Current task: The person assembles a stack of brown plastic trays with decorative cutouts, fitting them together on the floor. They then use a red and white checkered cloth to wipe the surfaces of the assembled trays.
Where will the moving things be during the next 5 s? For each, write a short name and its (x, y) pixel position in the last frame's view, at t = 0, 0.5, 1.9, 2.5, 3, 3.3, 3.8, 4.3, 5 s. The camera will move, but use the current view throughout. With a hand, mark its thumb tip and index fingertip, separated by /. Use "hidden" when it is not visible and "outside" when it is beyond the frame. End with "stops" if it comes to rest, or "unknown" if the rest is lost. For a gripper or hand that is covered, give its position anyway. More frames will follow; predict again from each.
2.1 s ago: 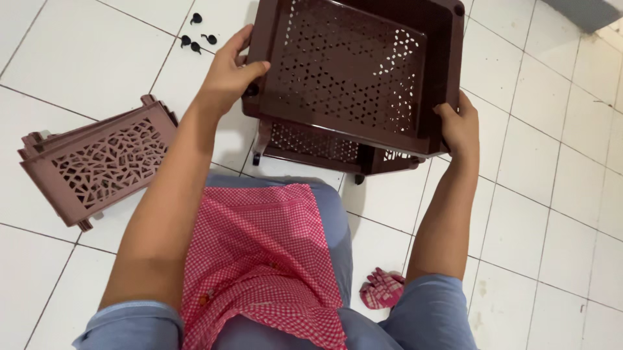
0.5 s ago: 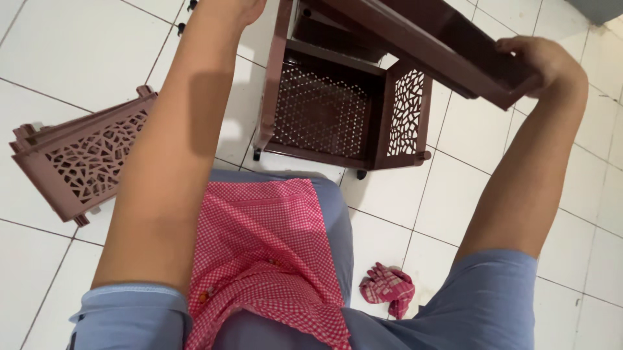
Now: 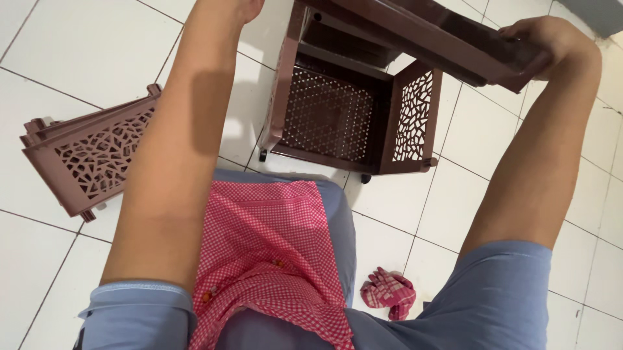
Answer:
dark brown perforated tray: (428, 34) (374, 45) (383, 94) (370, 96) (366, 98) (358, 97) (353, 96) (359, 78) (364, 71)
right hand: (509, 30)/(499, 35) (479, 53)/(482, 40) (464, 128)/(473, 102) (459, 126)/(466, 101) (449, 126)/(455, 105) (446, 129)/(435, 124) (438, 130)/(424, 132) (436, 108)/(454, 94) (430, 67)/(463, 47)

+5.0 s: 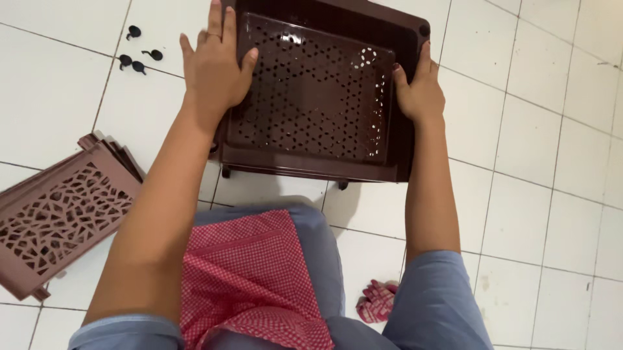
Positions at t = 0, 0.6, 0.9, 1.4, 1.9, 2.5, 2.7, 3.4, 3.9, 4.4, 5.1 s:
dark brown perforated tray: (319, 89) (319, 117) (315, 122) (311, 110) (307, 109) (315, 151) stops
mauve lattice side panel: (58, 219) (58, 219) (58, 219) (58, 219) (58, 219) (58, 219) (58, 219) (104, 223) (54, 211) (67, 225) (264, 190)
left hand: (255, 50)/(227, 6) (251, 76)/(223, 45) (243, 52)/(217, 12) (225, 27)/(215, 10) (223, 21)/outside (243, 103)/(234, 78) (201, 154)/(197, 136) (165, 223)/(152, 217) (74, 250)/(52, 260) (72, 285)/(74, 241) (190, 203)/(158, 162)
right hand: (398, 68)/(432, 41) (408, 79)/(430, 59) (415, 49)/(416, 45) (421, 29)/(409, 48) (421, 33)/(426, 39) (280, 79)/(294, 41) (192, 130)/(184, 95) (176, 184)/(188, 174) (145, 163)/(139, 152) (232, 145)/(234, 108) (349, 226)/(343, 191)

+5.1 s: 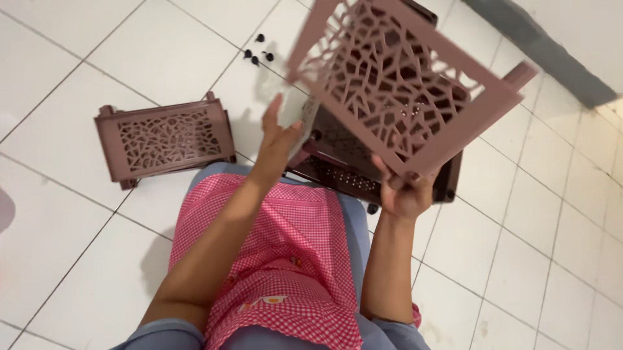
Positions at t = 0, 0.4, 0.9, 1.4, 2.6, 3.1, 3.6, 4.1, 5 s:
mauve lattice side panel: (399, 83) (363, 133) (354, 135) (384, 126) (405, 132) (372, 131) (401, 97) (395, 101) (399, 98)
left hand: (297, 121)/(276, 92) (267, 119)/(270, 110) (268, 127)/(266, 119) (283, 104)/(296, 107) (319, 140)/(320, 115) (285, 122)/(290, 101) (325, 146)/(335, 132) (321, 151)/(323, 128) (334, 139)/(351, 131)
right hand: (408, 170)/(411, 143) (402, 202)/(397, 178) (404, 198)/(400, 176) (433, 193)/(433, 181) (451, 203)/(432, 181) (426, 208)/(423, 185) (367, 171)/(392, 140) (412, 191)/(411, 144) (396, 170)/(403, 142)

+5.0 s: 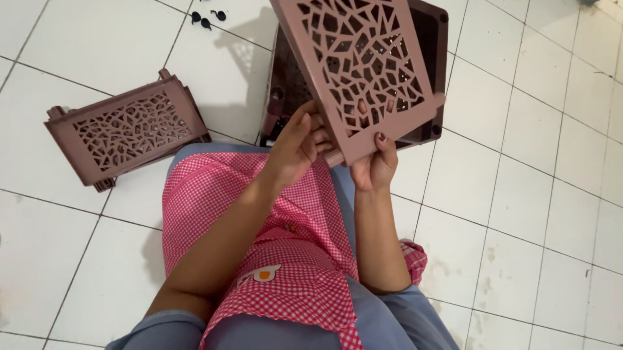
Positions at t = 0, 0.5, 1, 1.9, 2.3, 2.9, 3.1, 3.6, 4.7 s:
mauve lattice side panel: (362, 58) (368, 47) (347, 4) (291, 10) (275, 3) outside outside outside outside
left hand: (304, 116)/(322, 102) (311, 117)/(310, 94) (287, 101)/(283, 79) (265, 98)/(277, 77) (325, 108)/(278, 42) outside outside outside outside
right hand: (378, 137)/(381, 103) (381, 127)/(396, 96) (355, 82)/(356, 70) (295, 87)/(298, 87) (274, 110)/(280, 88) outside outside outside outside

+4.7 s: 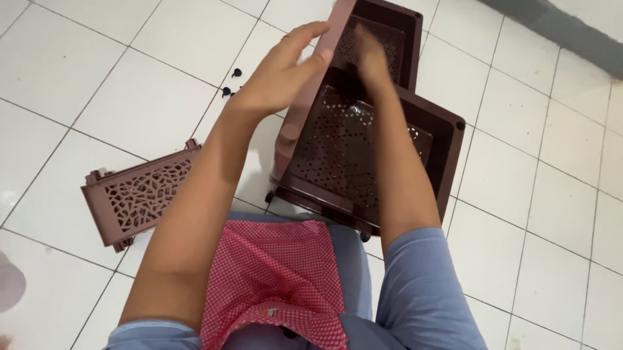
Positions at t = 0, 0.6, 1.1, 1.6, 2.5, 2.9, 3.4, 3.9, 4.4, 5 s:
dark brown perforated tray: (368, 151) (368, 151) (368, 151) (409, 178) (466, 191) (477, 196) stops
brown wheeled rack base with side panels: (321, 206) (321, 206) (321, 206) (384, 241) (418, 236) (430, 216) stops
mauve lattice side panel: (311, 87) (303, 91) (310, 91) (368, 118) (426, 137) (468, 128) stops
nested stack of dark brown trays: (385, 44) (385, 44) (385, 44) (385, 44) (385, 44) (385, 44) (367, 62) (313, 108) (289, 146) (282, 155)
left hand: (325, 55)/(323, 27) (328, 84)/(318, 37) (333, 76)/(320, 28) (388, 103)/(387, 59) (364, 163)/(375, 156) (312, 157)/(319, 149) (300, 164)/(304, 158) (286, 181)/(282, 173) (256, 189)/(250, 182) (245, 216)/(241, 207)

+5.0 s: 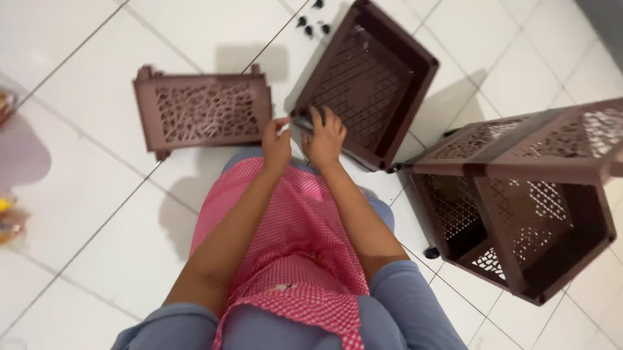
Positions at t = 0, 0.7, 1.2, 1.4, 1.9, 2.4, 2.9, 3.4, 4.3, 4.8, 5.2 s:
mauve lattice side panel: (204, 112) (205, 123) (226, 105) (283, 92) (402, 115) (411, 112) (436, 151) (528, 234) outside outside outside
left hand: (287, 132)/(286, 121) (230, 149)/(220, 149) (256, 134)/(243, 125) (304, 132)/(294, 117) (334, 106)/(331, 71) (365, 123)/(362, 100) (382, 183)/(389, 187) (405, 240)/(430, 247) (445, 242)/(483, 229) stops
right hand: (306, 138)/(314, 112) (259, 147)/(261, 145) (285, 149)/(286, 137) (327, 149)/(324, 132) (415, 179)/(408, 160) (422, 155)/(430, 136) (444, 196)/(465, 164) (517, 313)/(532, 281) (547, 281)/(596, 299) (528, 280)/(568, 302) (521, 276)/(554, 289)

